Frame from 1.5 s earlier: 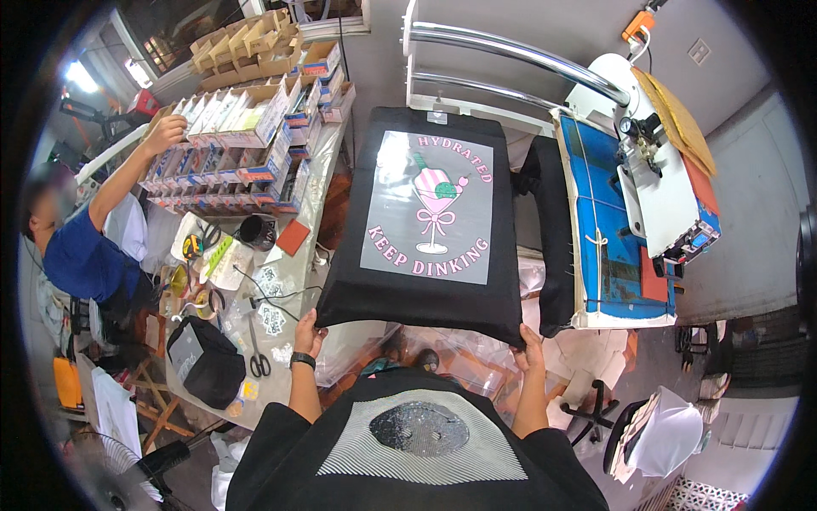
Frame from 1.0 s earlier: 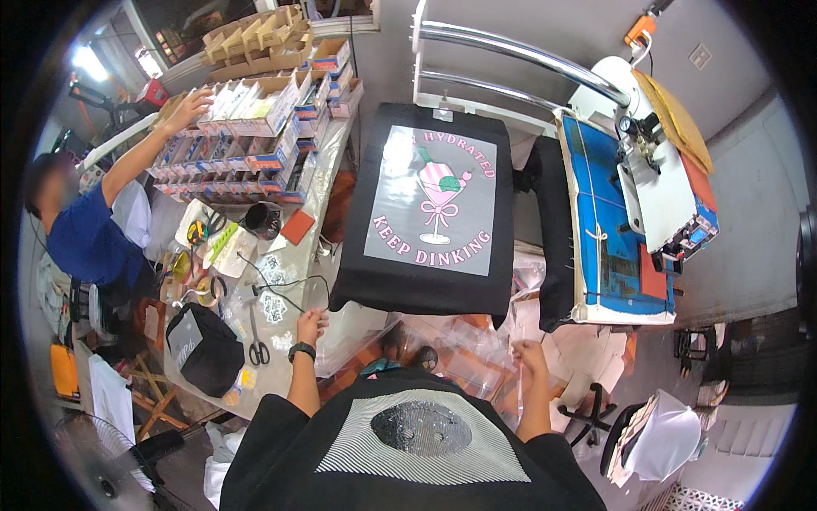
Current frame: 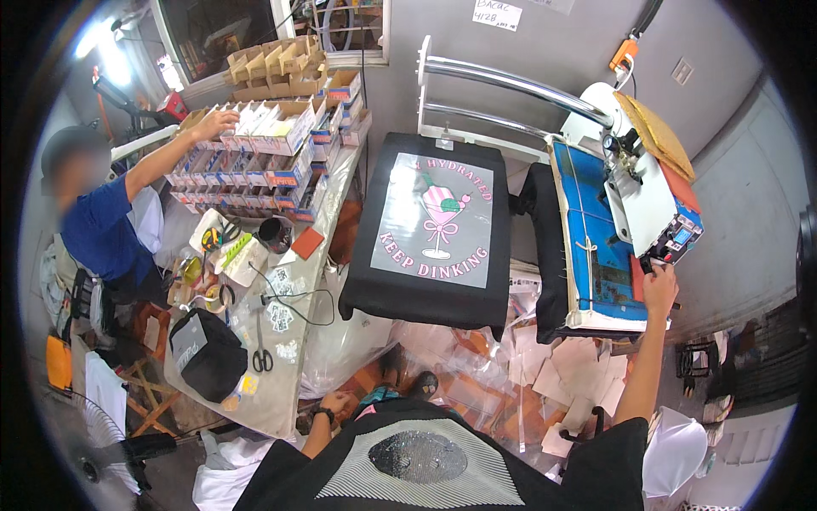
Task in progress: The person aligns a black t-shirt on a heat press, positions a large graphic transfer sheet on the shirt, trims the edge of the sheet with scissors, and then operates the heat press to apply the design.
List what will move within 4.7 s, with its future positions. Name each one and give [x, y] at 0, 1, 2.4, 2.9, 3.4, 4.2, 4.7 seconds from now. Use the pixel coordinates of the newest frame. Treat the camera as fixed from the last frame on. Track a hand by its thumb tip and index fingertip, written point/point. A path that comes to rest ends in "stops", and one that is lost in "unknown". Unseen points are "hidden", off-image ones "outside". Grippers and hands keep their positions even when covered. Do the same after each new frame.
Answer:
blue and white sliding heat press head: [623, 217] [590, 213] [502, 208] [487, 201] stops
black t-shirt with white Pickleball lettering: [548, 249] [548, 249] [548, 249] [548, 249] [621, 259] [714, 255] [694, 325]
left hand: [350, 396]/[349, 400] [354, 396]/[351, 401] [402, 379]/[397, 380] [531, 344]/[531, 348] [607, 319]/[602, 316] [680, 335]/[676, 333] [741, 350]/[736, 338]
right hand: [651, 275]/[655, 265] [610, 271]/[609, 257] [496, 250]/[544, 206] [554, 420]/[554, 412] [604, 329]/[610, 301] unknown

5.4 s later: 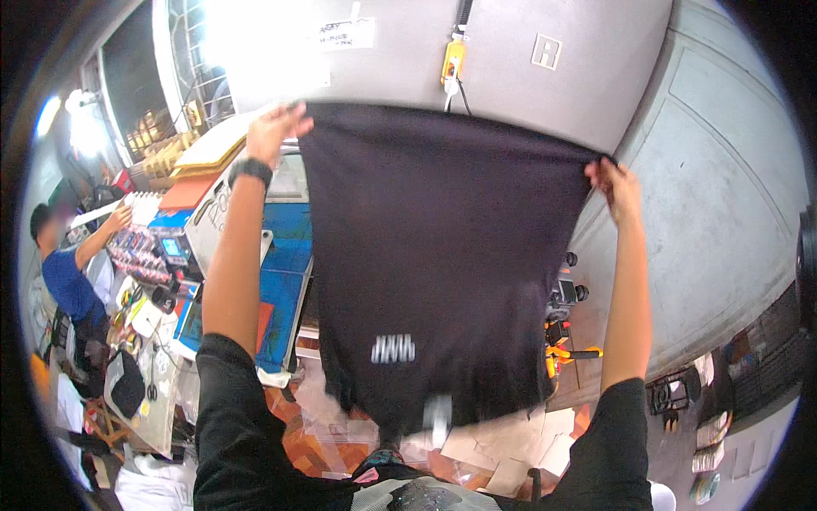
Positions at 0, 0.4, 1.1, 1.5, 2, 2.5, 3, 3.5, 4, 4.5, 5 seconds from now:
blue and white sliding heat press head: [236, 262] [236, 262] [236, 262] [236, 262] [236, 262] [236, 262] [236, 262] [238, 272] [233, 260] [266, 271] [361, 264]
black t-shirt with white Pickleball lettering: [434, 262] [432, 168] [417, 312] [415, 325] [419, 326] [408, 315] stops
left hand: [299, 107]/[297, 104] [283, 117]/[290, 120] [305, 361]/[307, 356] [301, 386]/[299, 380] [302, 393]/[299, 388] [306, 463]/[302, 462] [287, 484]/[290, 488] outside outside outside [239, 422]/[241, 425]
right hand: [603, 160]/[598, 160] [624, 189]/[608, 193] [524, 375]/[520, 375] [520, 401]/[516, 400] [522, 404]/[520, 397] [458, 461]/[454, 460] [233, 413]/[228, 403] [198, 295]/[210, 285] [186, 293]/[197, 290] [235, 310]/[249, 306] [349, 322]/[367, 297]

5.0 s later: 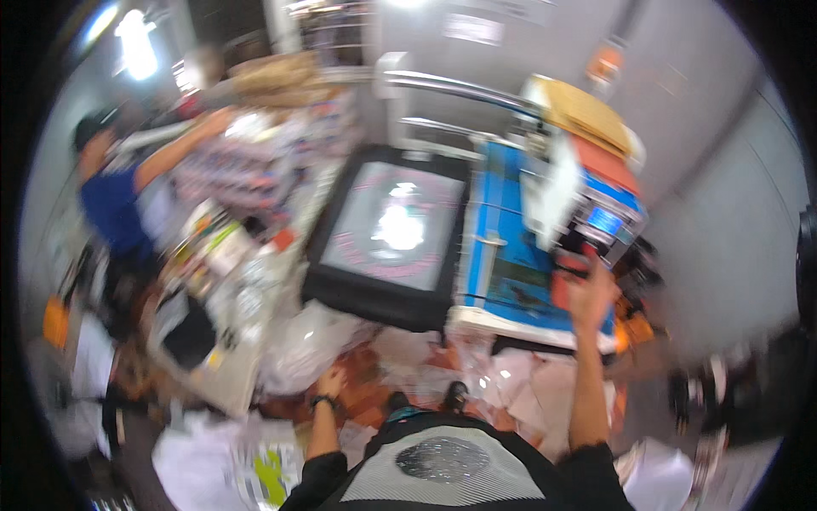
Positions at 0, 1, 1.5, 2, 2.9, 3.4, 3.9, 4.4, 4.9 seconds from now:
black t-shirt with pink cocktail transfer: [393, 230] [393, 230] [393, 230] [388, 227] [294, 346] hidden hidden outside outside
blue and white sliding heat press head: [555, 224] [583, 227] [424, 251] stops
left hand: [344, 370]/[345, 373] [377, 405]/[378, 407] [345, 380]/[347, 380] [307, 295]/[315, 298] [269, 461]/[279, 446] unknown
right hand: [565, 275]/[588, 256] [589, 285]/[644, 254] [604, 279]/[637, 260] [451, 346]/[444, 348] [300, 204]/[293, 202] unknown

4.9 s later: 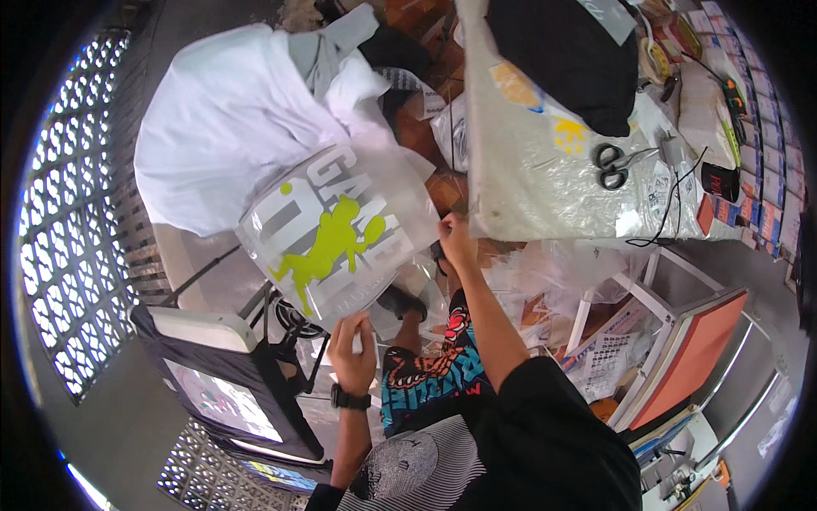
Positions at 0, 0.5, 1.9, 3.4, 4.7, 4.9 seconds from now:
GAME ON transfer sheet with green figure: [334, 233] [267, 273] [632, 183] [620, 223] stops
plain black t-shirt: hidden [332, 221] [548, 342] [596, 381] outside outside
left hand: [361, 324]/[359, 313] [242, 320]/[239, 307] [700, 140]/[702, 91] [633, 387]/[637, 363] [620, 506]/[630, 510] outside/[612, 506]
right hand: [434, 226]/[440, 225] [361, 233]/[378, 220] [546, 371]/[552, 347] [543, 423]/[546, 396] outside outside

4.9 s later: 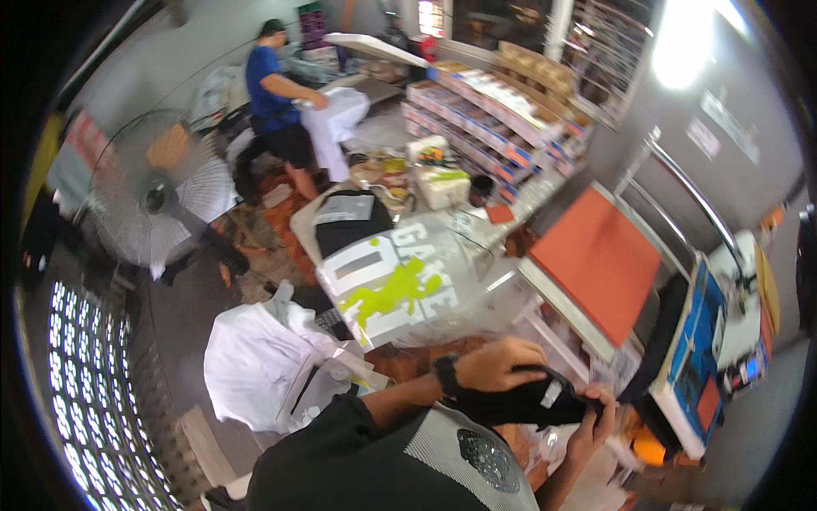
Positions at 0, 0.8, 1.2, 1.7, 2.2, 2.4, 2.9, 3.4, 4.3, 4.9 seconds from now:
plain black t-shirt: [526, 400] [505, 409] [505, 408] [507, 403] [522, 383] [528, 385] [531, 368] [550, 361] [545, 369] [555, 406]
left hand: [534, 377]/[538, 368] [518, 397]/[518, 384] [511, 390]/[514, 379] [513, 385]/[516, 376] [488, 336]/[495, 320] [477, 311]/[471, 304] [449, 283]/[460, 273] [472, 290]/[478, 281] [477, 284]/[466, 285] [546, 329]/[538, 324]
right hand: [585, 402]/[586, 393] [561, 398]/[562, 390] [549, 400]/[556, 389] [561, 406]/[565, 407] [606, 402]/[615, 400] [605, 409]/[608, 408] [627, 423]/[630, 414] [651, 421]/[654, 419] [661, 418]/[661, 413] [576, 504]/[578, 504]

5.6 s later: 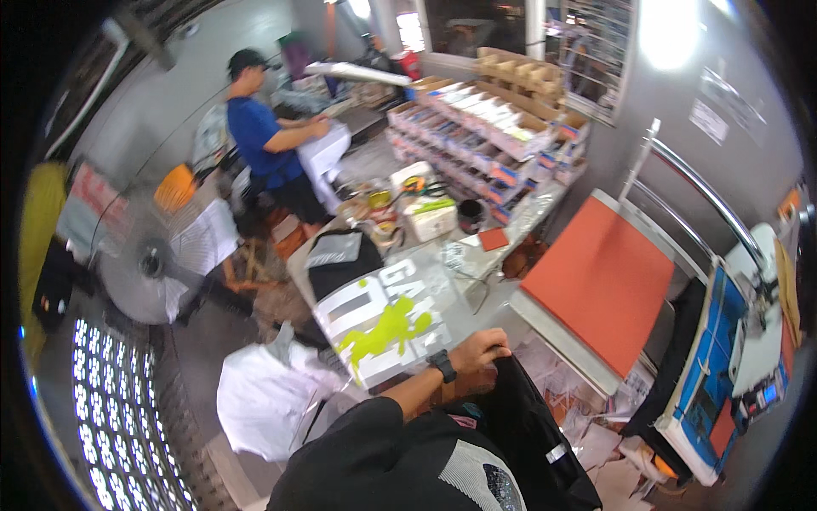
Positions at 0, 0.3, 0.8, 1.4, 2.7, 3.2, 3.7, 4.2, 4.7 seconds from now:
plain black t-shirt: [536, 434] [507, 426] [511, 389] [596, 294] [579, 321] [559, 354] [542, 364] [572, 324] [572, 324]
left hand: [509, 354]/[502, 351] [433, 349]/[427, 349] [395, 283]/[398, 281] [576, 157]/[566, 164] [446, 303]/[447, 316] [420, 343]/[422, 351] [399, 365]/[399, 374] [475, 289]/[472, 288] [497, 258]/[487, 241]
right hand: [593, 509]/[597, 508] [601, 468]/[610, 469] [647, 457]/[651, 453] [705, 271]/[705, 278] [611, 450]/[605, 450] [577, 482]/[571, 481] [552, 498]/[546, 498] [594, 450]/[595, 446] [602, 343]/[598, 339]

